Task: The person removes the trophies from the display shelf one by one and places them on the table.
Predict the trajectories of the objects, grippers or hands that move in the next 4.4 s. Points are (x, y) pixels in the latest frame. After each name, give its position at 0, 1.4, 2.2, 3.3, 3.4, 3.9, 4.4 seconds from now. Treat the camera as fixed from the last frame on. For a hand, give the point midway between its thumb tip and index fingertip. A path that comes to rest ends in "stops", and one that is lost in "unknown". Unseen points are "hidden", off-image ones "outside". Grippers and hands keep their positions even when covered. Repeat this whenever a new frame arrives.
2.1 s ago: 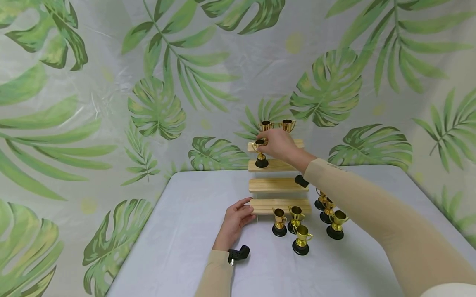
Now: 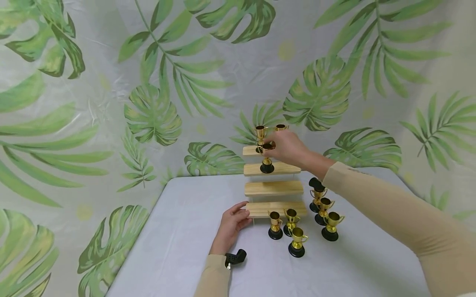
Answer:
small gold trophy with black base: (267, 159) (299, 176) (310, 201) (316, 228) (316, 230) (314, 234) (314, 235)
right hand: (265, 150) (300, 168) (310, 192) (316, 217) (315, 219) (314, 225) (313, 225)

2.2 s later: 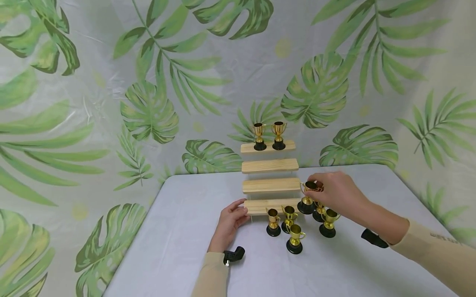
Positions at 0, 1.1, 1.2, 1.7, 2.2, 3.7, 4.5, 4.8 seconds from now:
small gold trophy with black base: (308, 198) (314, 225) (314, 227) (312, 231) stops
right hand: (308, 190) (313, 214) (313, 217) (311, 222) (311, 222) (314, 220) (316, 209) (315, 204)

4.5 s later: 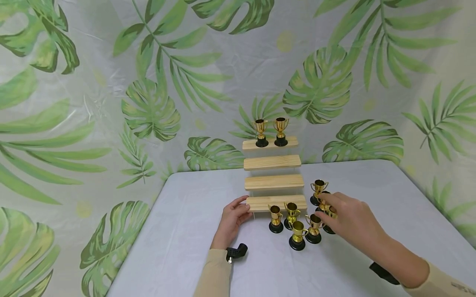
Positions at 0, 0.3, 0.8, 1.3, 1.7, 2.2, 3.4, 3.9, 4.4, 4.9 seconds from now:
small gold trophy with black base: (280, 132) (280, 132) (280, 132) (280, 132) (280, 132) (280, 132) (280, 132) (281, 131) (284, 132) (294, 131)
right hand: (319, 206) (318, 201) (314, 186) (305, 164) (299, 144) (292, 124) (282, 119) (281, 123) (283, 122) (292, 122)

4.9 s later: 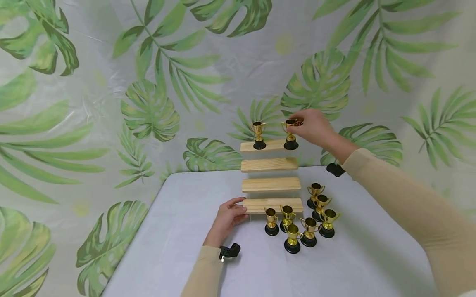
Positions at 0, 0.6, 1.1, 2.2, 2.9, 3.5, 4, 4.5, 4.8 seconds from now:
small gold trophy with black base: (291, 134) (310, 139) (328, 148) (338, 185) (339, 190) stops
right hand: (289, 125) (310, 129) (328, 140) (339, 177) (341, 183) (341, 184) (341, 184) (343, 180) (344, 175)

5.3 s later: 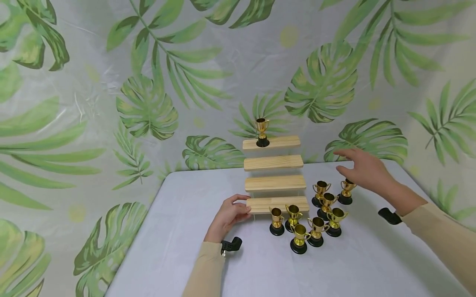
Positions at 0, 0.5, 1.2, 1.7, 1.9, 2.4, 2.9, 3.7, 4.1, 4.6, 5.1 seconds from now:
small gold trophy with black base: (262, 133) (262, 133) (262, 133) (262, 133) (262, 133) (262, 133) (262, 133) (263, 133) (267, 131) (271, 129) (279, 128)
right hand: (337, 160) (318, 150) (296, 136) (280, 123) (273, 119) (264, 116) (260, 123) (260, 124) (264, 122) (269, 120) (277, 120)

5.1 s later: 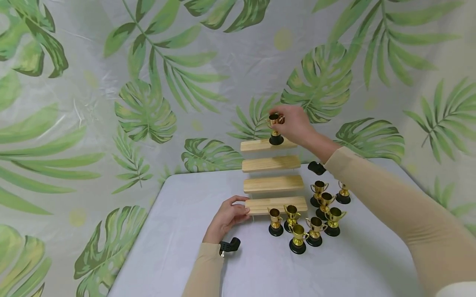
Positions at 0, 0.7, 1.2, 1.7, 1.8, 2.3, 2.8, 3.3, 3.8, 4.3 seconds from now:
small gold trophy with black base: (275, 130) (300, 135) (323, 139) (349, 147) (353, 150) (365, 169) (363, 189) (357, 201) stops
right hand: (273, 122) (299, 127) (321, 130) (348, 138) (352, 141) (366, 161) (363, 180) (357, 192) stops

